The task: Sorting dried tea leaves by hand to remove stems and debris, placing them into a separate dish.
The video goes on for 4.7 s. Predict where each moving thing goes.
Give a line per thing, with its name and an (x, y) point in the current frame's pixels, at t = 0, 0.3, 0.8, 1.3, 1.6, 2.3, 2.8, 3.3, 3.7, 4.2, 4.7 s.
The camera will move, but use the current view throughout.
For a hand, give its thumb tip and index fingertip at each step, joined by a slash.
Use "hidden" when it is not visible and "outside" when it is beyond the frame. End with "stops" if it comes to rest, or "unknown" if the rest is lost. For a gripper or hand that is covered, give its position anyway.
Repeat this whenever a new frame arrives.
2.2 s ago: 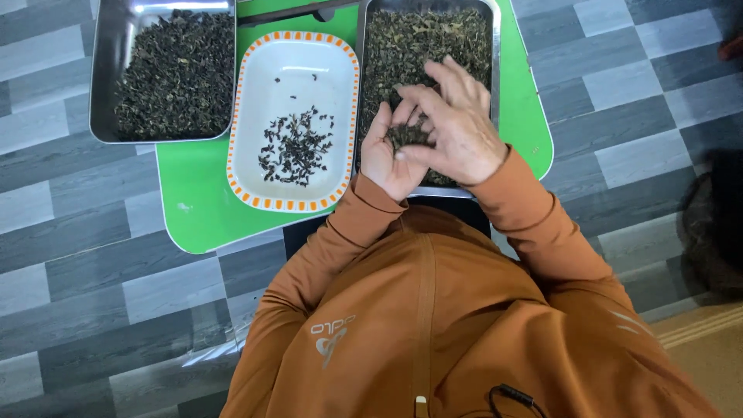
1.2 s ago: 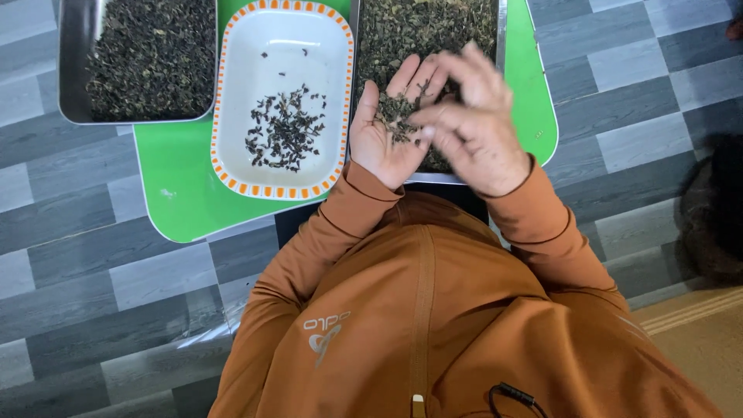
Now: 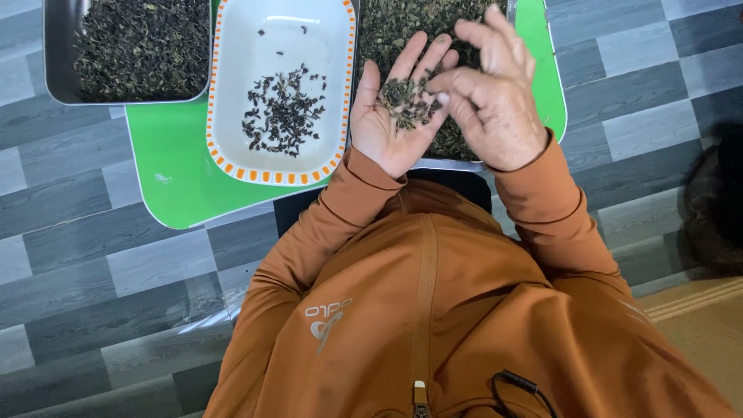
left hand: (370, 62)/(422, 35) (369, 63)/(422, 35) (373, 61)/(421, 36) (395, 35)/outside (440, 50)/(451, 13) (429, 153)/(433, 100) (425, 148)/(405, 82) (428, 150)/(417, 101) (428, 150)/(423, 109) stops
right hand: (441, 95)/(431, 89) (452, 97)/(441, 92) (479, 90)/(477, 79) (494, 112)/(530, 71) (470, 137)/(499, 137) (469, 96)/(504, 36) (408, 63)/(400, 10) (447, 137)/(443, 76) (432, 11)/(429, 2) (404, 48)/(391, 40) (434, 108)/(409, 28)

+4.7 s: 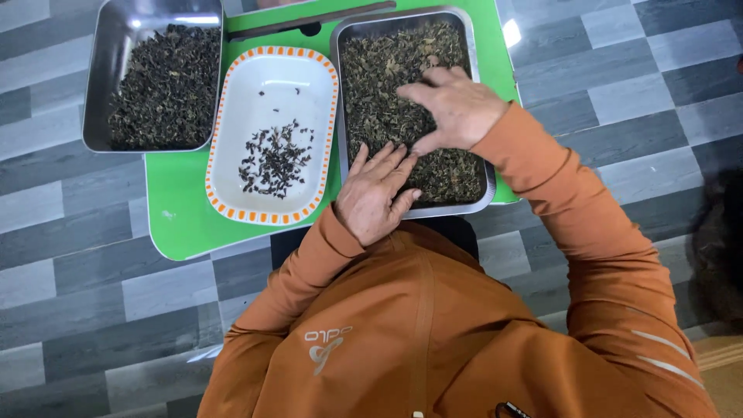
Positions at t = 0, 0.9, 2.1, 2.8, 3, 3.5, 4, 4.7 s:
right hand: (421, 155)/(398, 88) (393, 70)/(374, 66) (410, 90)/(405, 86) (421, 83)/(403, 76) (415, 85)/(405, 94) (418, 112)/(402, 101) (412, 69)/(406, 62) (400, 93)/(391, 95)

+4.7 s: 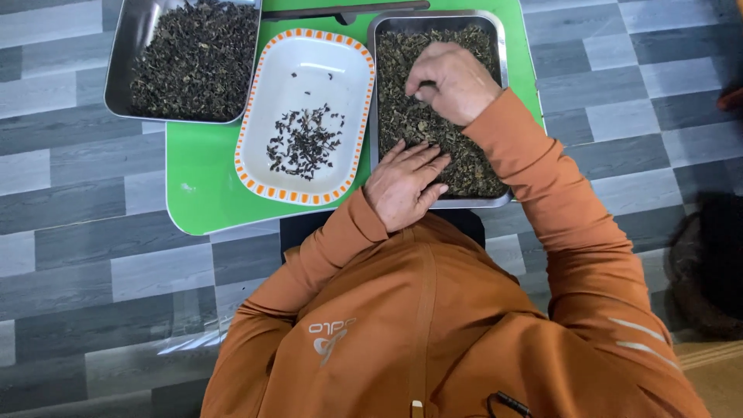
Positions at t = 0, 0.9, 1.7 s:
right hand: (423, 93)/(415, 94) (416, 104)/(423, 71) (448, 140)/(434, 89)

